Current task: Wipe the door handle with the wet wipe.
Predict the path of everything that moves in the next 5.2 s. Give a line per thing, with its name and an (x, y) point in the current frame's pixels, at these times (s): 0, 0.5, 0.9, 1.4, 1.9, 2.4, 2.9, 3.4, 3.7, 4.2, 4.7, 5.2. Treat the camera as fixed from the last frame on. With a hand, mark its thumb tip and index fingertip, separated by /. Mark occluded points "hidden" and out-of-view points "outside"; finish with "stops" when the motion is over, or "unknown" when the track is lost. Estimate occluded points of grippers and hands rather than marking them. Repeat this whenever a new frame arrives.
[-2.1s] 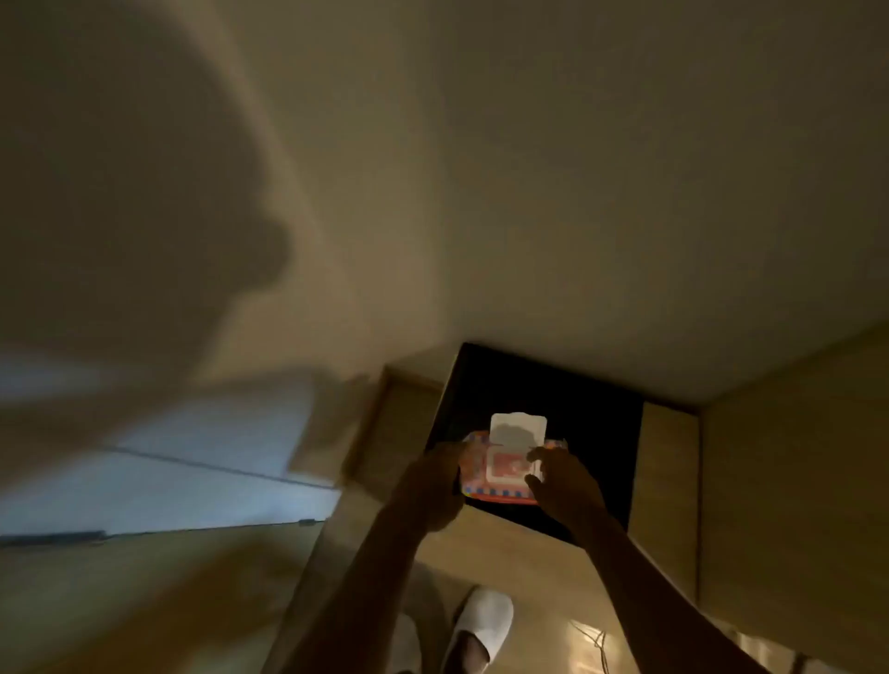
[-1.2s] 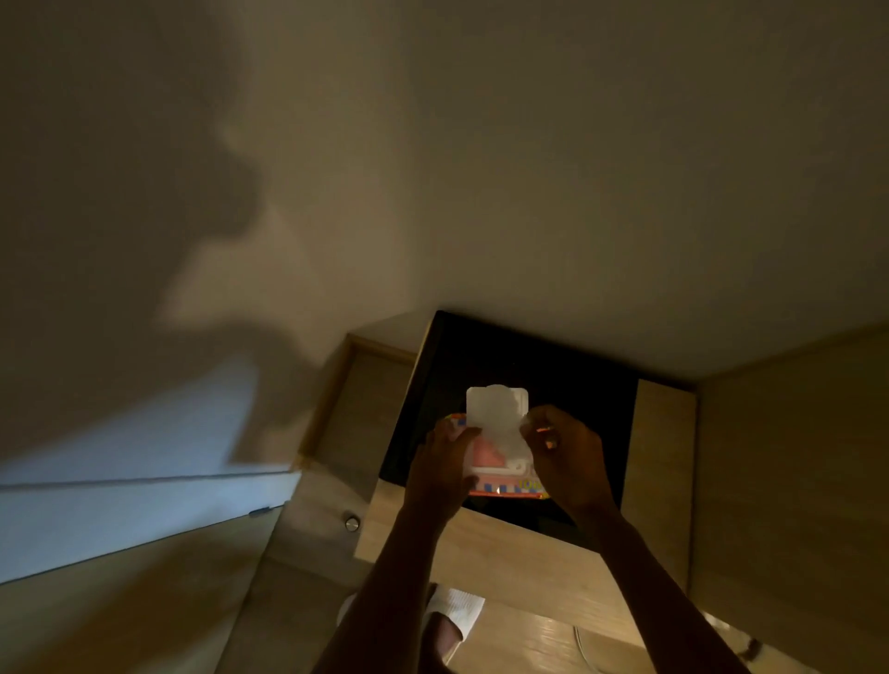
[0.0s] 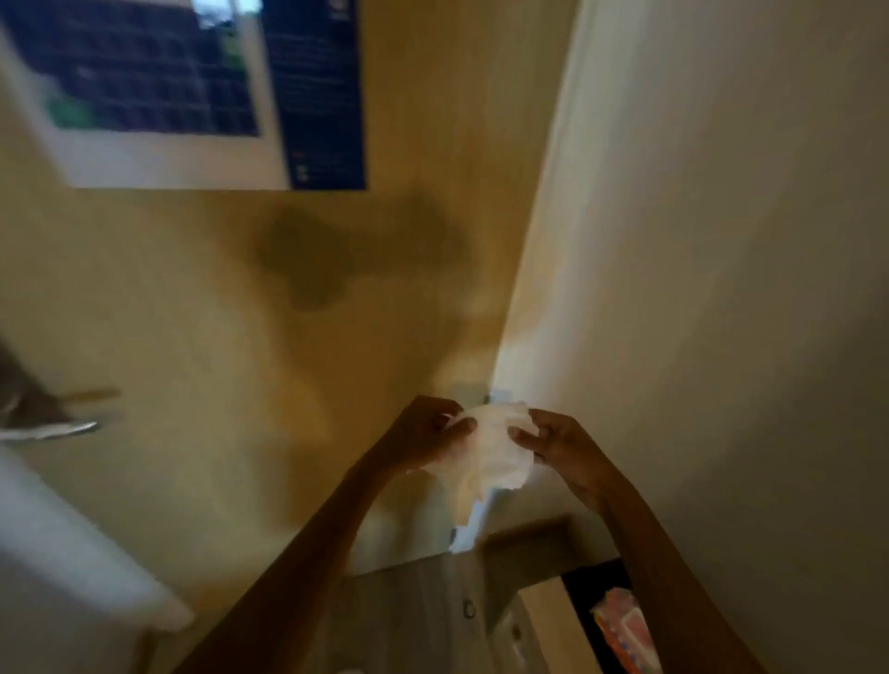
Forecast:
white wet wipe: (485, 452) (50, 529) outside (34, 462) outside (9, 464) (99, 456) (27, 384) outside outside outside (70, 428)
left hand: (472, 423)/(467, 437) (12, 501)/(22, 505) outside outside outside outside outside outside outside outside outside outside
right hand: (511, 431)/(504, 425) (123, 440)/(114, 451) outside/(2, 496) (66, 415)/(54, 429) outside outside/(20, 432) (92, 431)/(105, 417) (39, 364)/(49, 356) outside outside/(1, 428) outside/(0, 429) (58, 437)/(65, 428)

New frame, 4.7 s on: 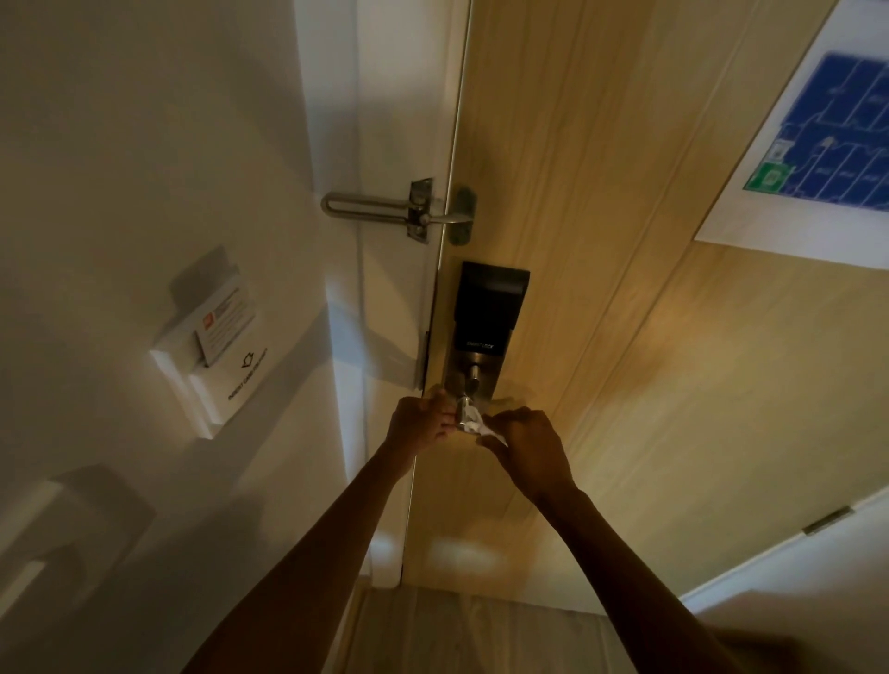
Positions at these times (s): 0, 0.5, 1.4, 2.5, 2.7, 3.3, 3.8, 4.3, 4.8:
white wet wipe: (479, 424) (534, 437) (509, 440) (521, 423) (496, 402) (465, 419) (541, 424) (467, 414) (557, 437)
left hand: (446, 395)/(455, 413) (447, 387)/(456, 411) (449, 391)/(460, 408) (443, 377)/(459, 404) (439, 375)/(458, 407) (442, 371)/(434, 406) (439, 377)/(439, 394) stops
right hand: (481, 442)/(484, 421) (527, 443)/(524, 433) (506, 428)/(503, 417) (526, 421)/(522, 421) (501, 393)/(504, 379) (465, 433)/(468, 419) (536, 416)/(534, 408) (457, 427)/(465, 414) (547, 444)/(544, 433)

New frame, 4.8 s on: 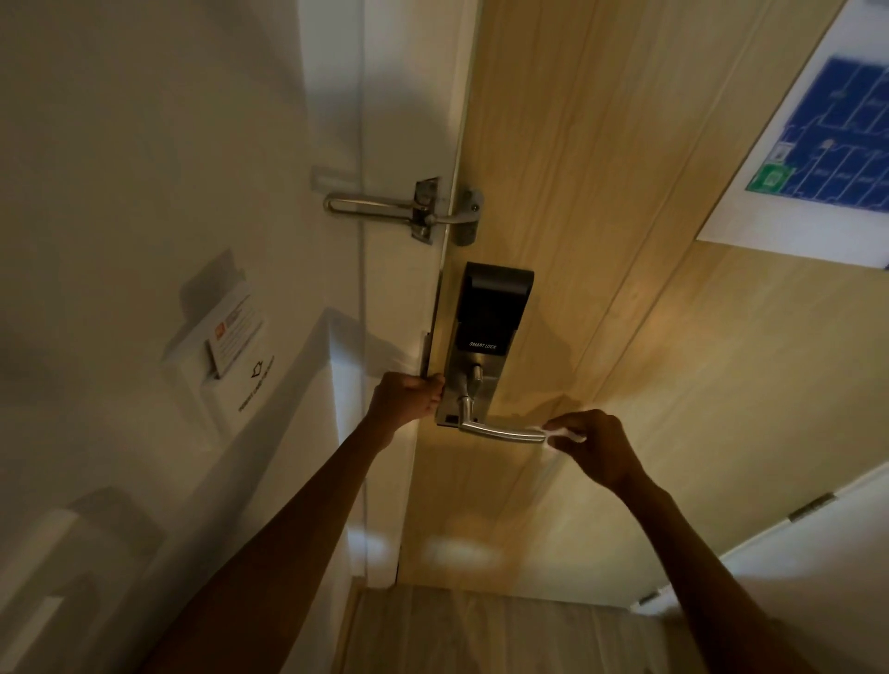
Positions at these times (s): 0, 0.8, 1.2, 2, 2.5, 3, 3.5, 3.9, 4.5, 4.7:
white wet wipe: (558, 435) (529, 435) (527, 461) (526, 445) (485, 424) (469, 420) (545, 447) (520, 421) (472, 425) (469, 423)
left hand: (442, 380)/(442, 394) (445, 376)/(442, 389) (439, 372)/(435, 393) (442, 360)/(443, 381) (446, 361)/(442, 380) (451, 368)/(441, 386) (450, 364)/(444, 388) (448, 369)/(442, 388) (443, 363)/(442, 387) (443, 362)/(440, 384)
right hand: (549, 443)/(545, 431) (524, 435)/(523, 427) (528, 461)/(526, 455) (531, 449)/(524, 443) (484, 428)/(484, 405) (474, 454)/(477, 421) (548, 441)/(543, 429) (524, 411)/(528, 403) (458, 425)/(473, 413) (456, 428)/(468, 414)

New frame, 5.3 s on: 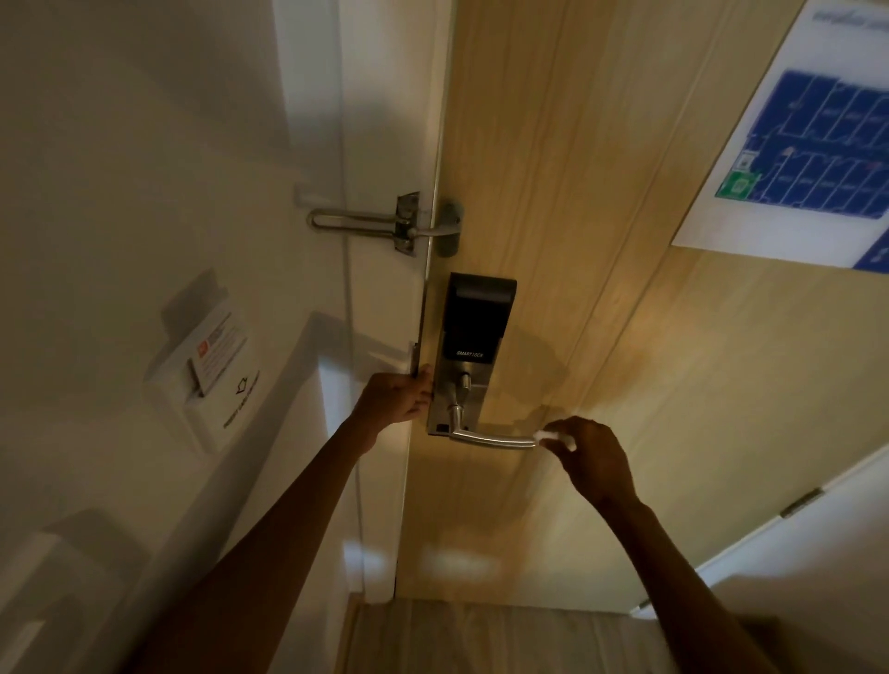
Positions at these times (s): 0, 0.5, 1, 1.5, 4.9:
white wet wipe: (556, 439) (468, 415) (478, 415) (470, 429) (463, 434)
left hand: (432, 371)/(435, 385) (436, 349)/(432, 377) stops
right hand: (540, 437)/(539, 433) (460, 409)/(467, 403) (474, 410)/(476, 404) (464, 427)/(457, 421) (488, 472)/(474, 443)

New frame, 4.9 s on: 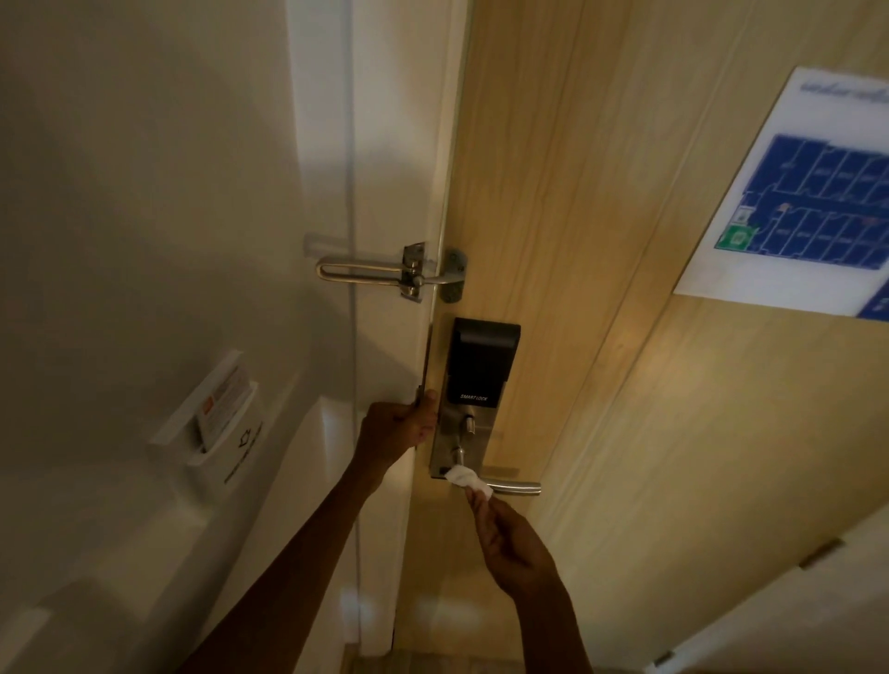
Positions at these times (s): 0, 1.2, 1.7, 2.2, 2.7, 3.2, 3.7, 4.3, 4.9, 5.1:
white wet wipe: (467, 481) (524, 487) (518, 483) (475, 481) (478, 478) (472, 477) (465, 477) (497, 489) (502, 486) (538, 488)
left hand: (435, 394)/(433, 425) (441, 414)/(441, 428) (440, 411)/(441, 425) (444, 408)/(439, 433) (437, 394)/(435, 420) (437, 398)/(432, 423) (429, 399)/(440, 421) (433, 399)/(441, 417) (436, 406)/(445, 419) (435, 407)/(444, 416)
right hand: (493, 524)/(478, 489) (521, 484)/(516, 478) (522, 483)/(514, 472) (491, 486)/(474, 471) (487, 483)/(481, 482) (480, 474)/(477, 472) (471, 470)/(468, 481) (488, 487)/(490, 477) (497, 476)/(492, 482) (539, 470)/(533, 494)

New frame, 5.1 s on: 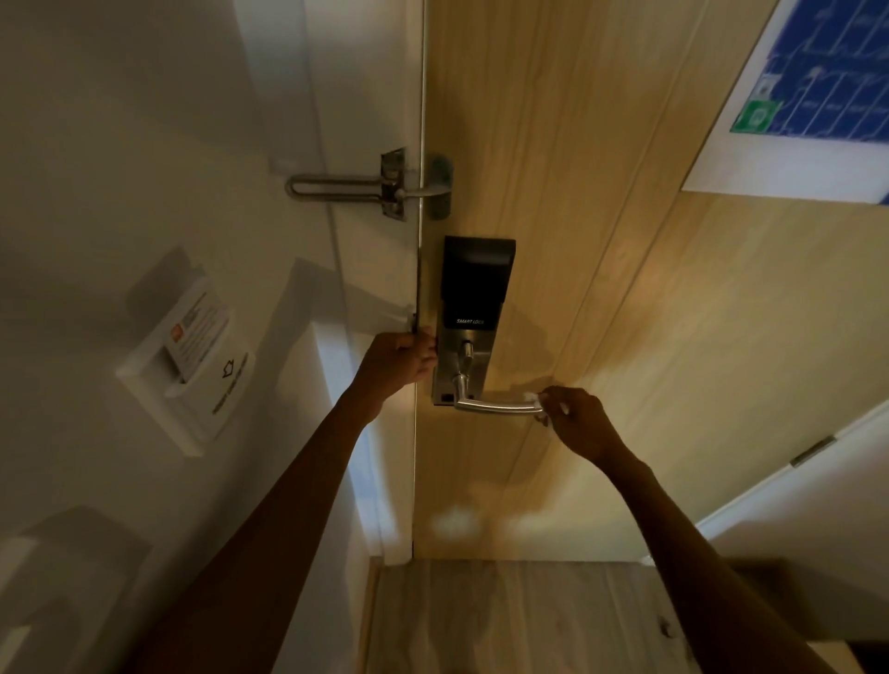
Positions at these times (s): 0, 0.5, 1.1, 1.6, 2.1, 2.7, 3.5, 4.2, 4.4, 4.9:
white wet wipe: (539, 406) (485, 425) (471, 428) (541, 398) (448, 416) (475, 409) (539, 392) (493, 385) (473, 386) (477, 394)
left hand: (431, 333)/(441, 343) (431, 336)/(438, 350) (437, 350)/(440, 353) (437, 351)/(443, 348) (436, 352)/(440, 347) (434, 351)/(439, 346) (434, 357)/(444, 346) (436, 354)/(446, 346) stops
right hand: (540, 389)/(534, 412) (500, 417)/(489, 420) (484, 411)/(474, 420) (536, 394)/(538, 379) (454, 410)/(456, 388) (481, 425)/(482, 390) (548, 381)/(534, 380) (485, 385)/(483, 379) (466, 384)/(460, 378) (466, 383)/(464, 403)

